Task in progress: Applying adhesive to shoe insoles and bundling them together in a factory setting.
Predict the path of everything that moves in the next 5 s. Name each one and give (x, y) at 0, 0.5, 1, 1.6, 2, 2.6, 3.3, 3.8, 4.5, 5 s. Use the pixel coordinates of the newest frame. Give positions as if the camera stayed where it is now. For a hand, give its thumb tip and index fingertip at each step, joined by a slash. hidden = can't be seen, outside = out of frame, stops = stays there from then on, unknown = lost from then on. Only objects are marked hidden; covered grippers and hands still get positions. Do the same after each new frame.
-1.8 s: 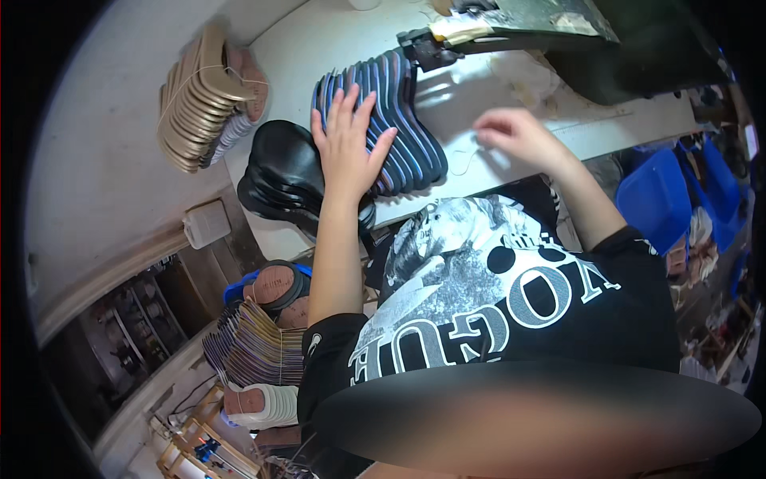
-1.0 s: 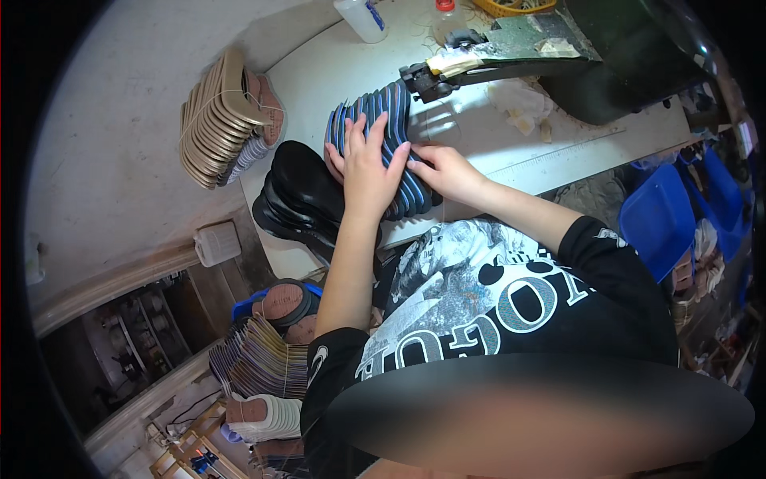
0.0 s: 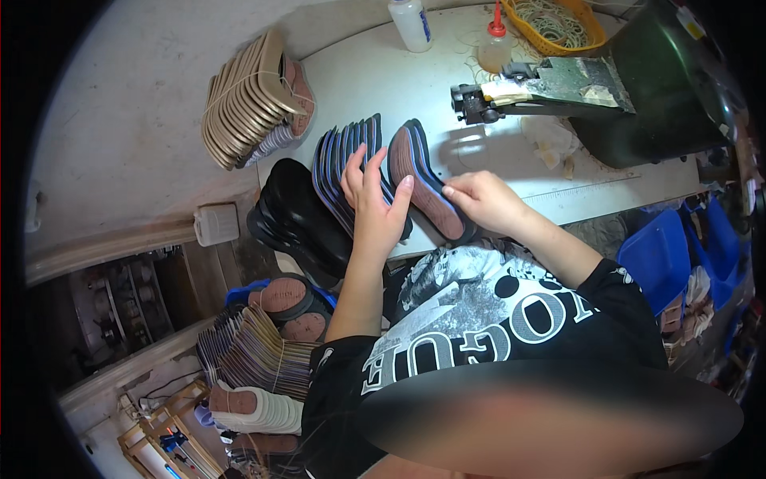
stack of blue-edged black insoles: (349, 177) (344, 180) (378, 199) stops
pink insole with black rim: (424, 189) (425, 172) (432, 207) (435, 181) (422, 173) (483, 122) (475, 77) (460, 87) (455, 93) (431, 125)
pink insole with black rim: (429, 162) (444, 176) stops
left hand: (408, 182)/(383, 153) (408, 180)/(365, 155) (404, 160)/(400, 145) (441, 151)/(402, 129) (399, 133)/(386, 111) (457, 52)/(454, 54) (468, 31)/(442, 4) (480, 80)/(447, 64) (483, 80)/(457, 84) (477, 84)/(458, 100)
right hand: (448, 191)/(448, 194) (452, 193)/(442, 182) (468, 200)/(453, 217) (456, 200)/(471, 205) (472, 261)/(461, 252) (512, 179)/(490, 177) (501, 101)/(470, 110) (496, 93)/(462, 97) (505, 82)/(471, 90) (502, 85)/(474, 92)

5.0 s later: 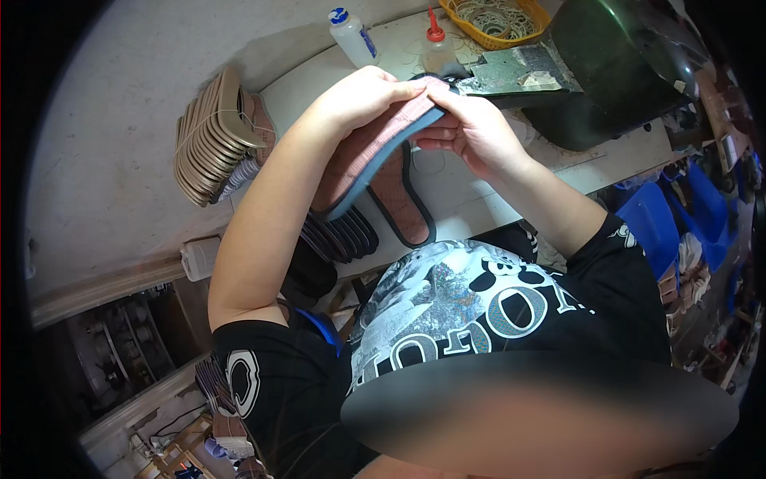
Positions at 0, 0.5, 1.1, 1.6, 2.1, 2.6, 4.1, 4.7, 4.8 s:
pink insole with black rim: (378, 139) (455, 154) (423, 112) (419, 98) (397, 95) (396, 138) (398, 193) (401, 186) (396, 178)
left hand: (419, 91)/(404, 111) (435, 85)/(408, 128) (399, 70)/(392, 80) (409, 81)/(396, 87) (410, 88)/(407, 77) (427, 106)/(405, 117) (378, 143)/(406, 126) (403, 159)/(386, 138) (402, 163)/(381, 145)
right hand: (440, 89)/(415, 100) (472, 167)/(454, 170) (445, 110)/(430, 114) (432, 134)/(415, 146) (443, 96)/(417, 112) (440, 98)/(421, 116) (414, 201)/(418, 203) (433, 152)/(418, 166) (430, 152)/(419, 158)

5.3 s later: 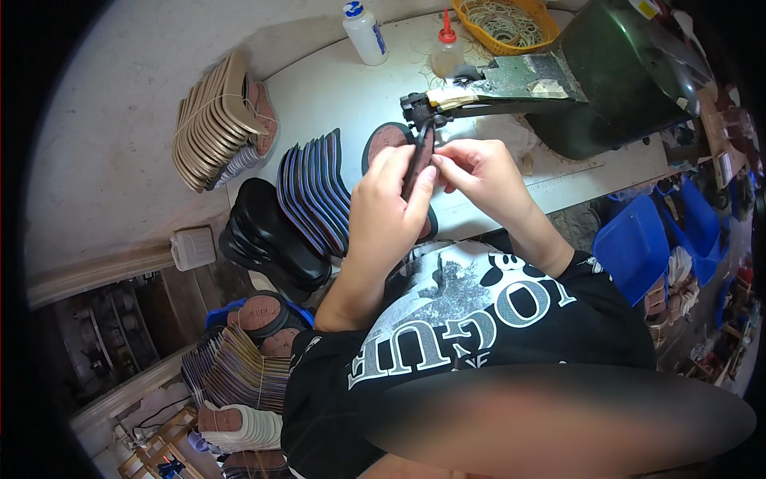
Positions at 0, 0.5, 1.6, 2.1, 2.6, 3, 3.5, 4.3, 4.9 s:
pink insole with black rim: (419, 165) (402, 174) (410, 182) (410, 188) (410, 185) (410, 187) (424, 198) (404, 160) (423, 164)
left hand: (432, 172)/(420, 152) (406, 183)/(399, 163) (410, 195)/(400, 147) (407, 198)/(403, 149) (407, 196)/(400, 146) (407, 198)/(400, 148) (421, 211)/(415, 153) (406, 177)/(385, 146) (428, 181)/(420, 147)
right hand: (439, 161)/(434, 164) (426, 176)/(432, 174) (429, 159)/(433, 174) (430, 163)/(431, 171) (429, 163)/(435, 167) (432, 164)/(432, 166) (446, 161)/(443, 161) (430, 169)/(441, 186) (442, 159)/(435, 152)

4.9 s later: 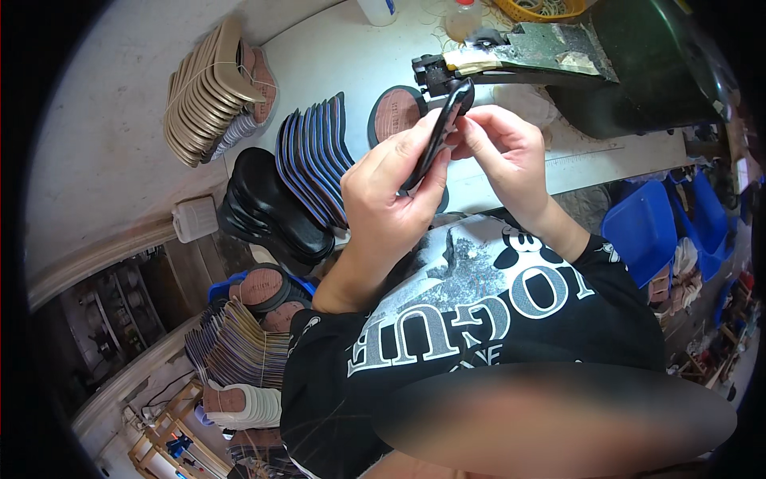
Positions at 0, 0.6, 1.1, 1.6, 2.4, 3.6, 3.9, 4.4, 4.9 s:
pink insole with black rim: (438, 134) (428, 136) (424, 138) (414, 144) (397, 164) (405, 95) (446, 117) (466, 91) (393, 106)
left hand: (443, 153)/(436, 116) (426, 163)/(417, 117) (423, 156)/(415, 121) (416, 167)/(398, 129) (374, 160)/(369, 125) (428, 49)/(413, 63) (449, 52)/(421, 82) (453, 40)/(422, 72) (334, 49)/(368, 45)
right hand: (459, 129)/(451, 122) (448, 141)/(443, 139) (437, 134)/(440, 133) (434, 148)/(434, 155) (452, 186)/(442, 166) (450, 89)/(422, 96) (466, 106)/(449, 113) (485, 136)/(477, 148) (419, 186)/(423, 188)

